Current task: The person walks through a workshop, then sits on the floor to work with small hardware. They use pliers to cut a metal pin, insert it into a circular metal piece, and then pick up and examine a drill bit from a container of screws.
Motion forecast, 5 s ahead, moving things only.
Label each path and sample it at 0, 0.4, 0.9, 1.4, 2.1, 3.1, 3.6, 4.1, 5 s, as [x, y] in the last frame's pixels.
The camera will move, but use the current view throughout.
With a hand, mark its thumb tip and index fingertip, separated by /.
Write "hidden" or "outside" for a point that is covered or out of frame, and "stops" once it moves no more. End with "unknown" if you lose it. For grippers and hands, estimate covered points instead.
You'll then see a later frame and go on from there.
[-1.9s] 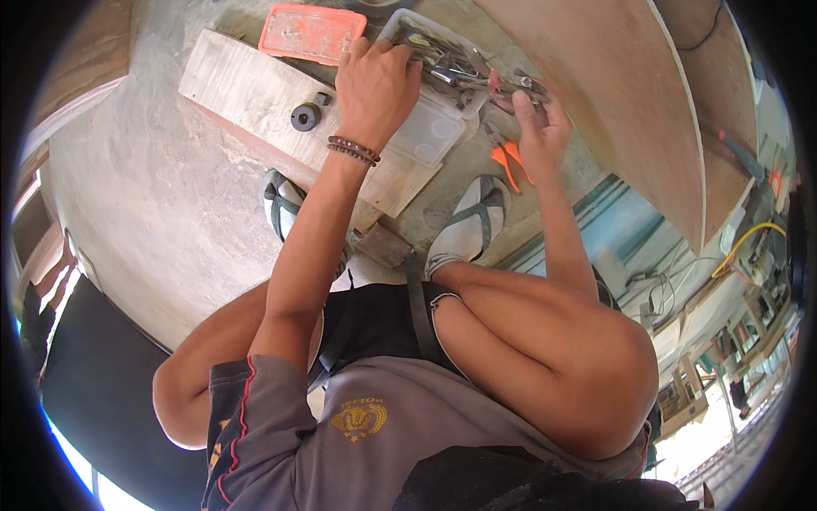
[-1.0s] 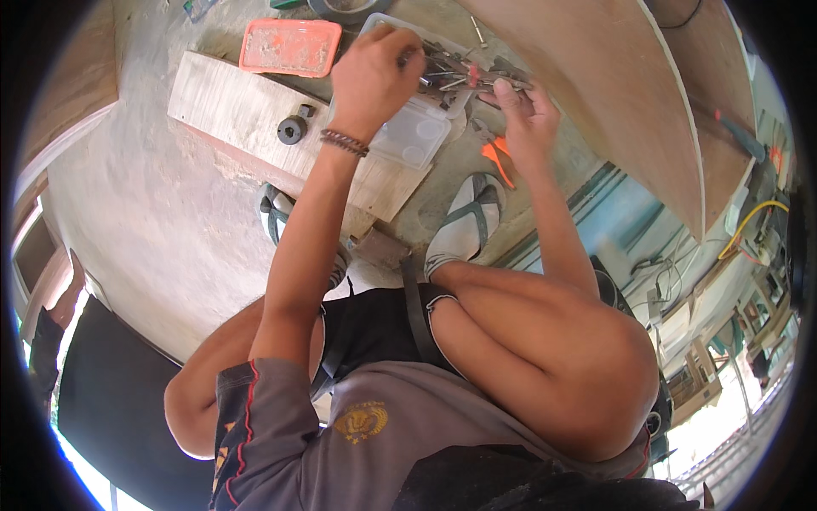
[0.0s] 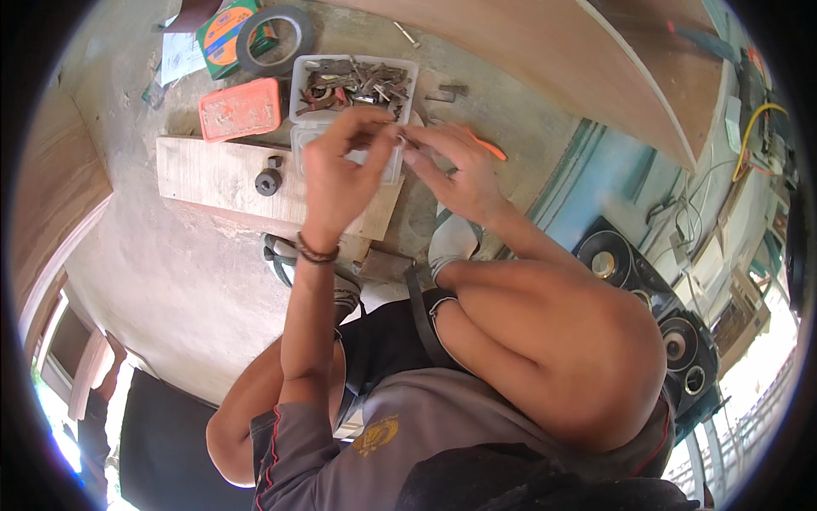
thin drill bit: [398, 130] [529, 113] [552, 105] [548, 116] [539, 102] [488, 66] [485, 81] [512, 116] hidden
round dark metal piece with shank: [453, 89] [473, 97] [498, 106] [499, 103] [498, 103] [486, 110] [489, 126] [498, 128] [490, 132]
left hand: [390, 133]/[388, 117] [465, 106]/[462, 92] [494, 122]/[489, 98] [493, 117]/[494, 87] [492, 115]/[490, 86] [492, 125]/[495, 83] [486, 140]/[504, 98] [481, 142]/[506, 105] [473, 135]/[501, 114]
right hand: [410, 157]/[407, 126] [522, 116]/[521, 111] [547, 115]/[544, 100] [536, 121]/[541, 108] [536, 119]/[543, 89] [533, 107]/[522, 91] [529, 100]/[514, 86] [519, 120]/[510, 100] [512, 144]/[505, 123]

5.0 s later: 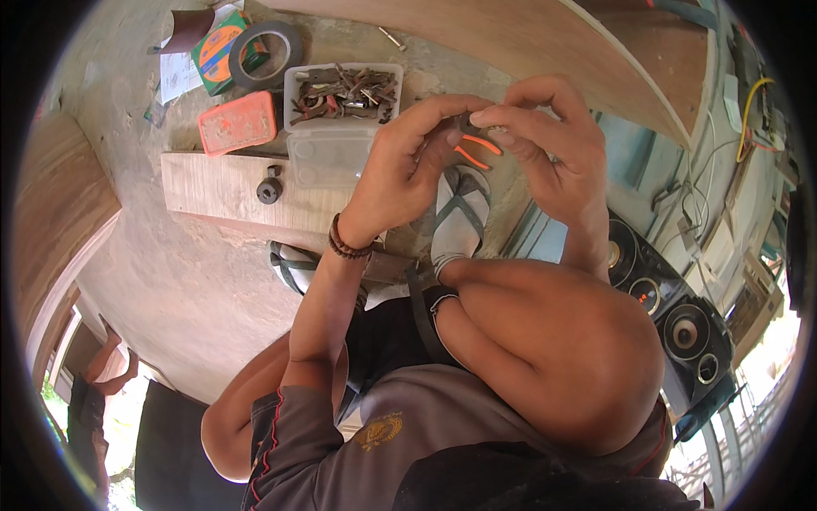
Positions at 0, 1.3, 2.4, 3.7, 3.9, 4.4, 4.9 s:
thin drill bit: hidden [476, 117] [402, 142] [359, 132] [354, 126] [336, 119] [326, 94]
round dark metal piece with shank: [468, 124] [474, 129] [413, 90] hidden hidden hidden hidden
left hand: [455, 129]/[480, 106] [470, 153]/[470, 132] [404, 161]/[412, 167] [362, 146]/[376, 151] [356, 141]/[372, 147] [340, 132]/[354, 143] [324, 108]/[331, 122]
right hand: [491, 133]/[480, 113] [486, 128]/[482, 113] [385, 97]/[383, 82] [382, 106]/[381, 95] [382, 107]/[382, 99] [387, 114]/[378, 102] [423, 99]/[419, 89]

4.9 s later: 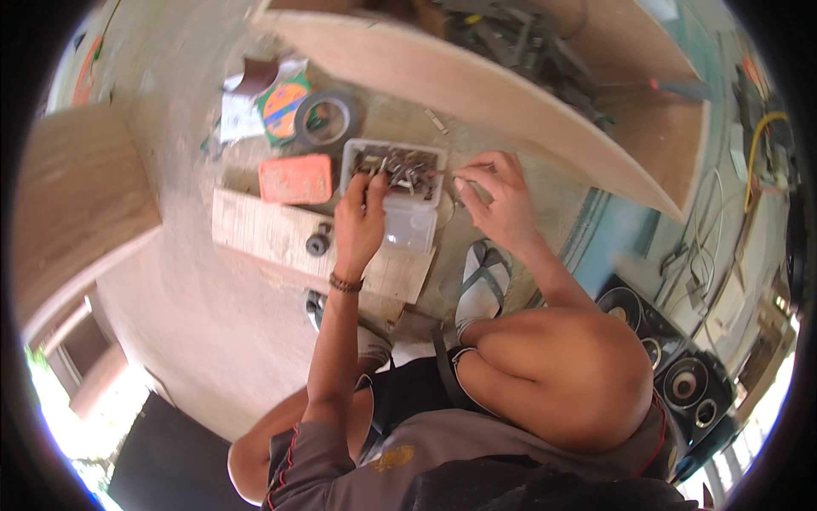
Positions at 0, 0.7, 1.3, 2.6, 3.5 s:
wooden sanding block: hidden [429, 42] [429, 42] [413, 36] [616, 66]
left hand: [380, 179]/[383, 192] [376, 181]/[370, 178] [364, 193]/[359, 186] outside outside
right hand: [465, 183]/[463, 174] [685, 193]/[689, 174] [711, 155]/[709, 144] [459, 78]/[470, 56] [699, 103]/[700, 96]

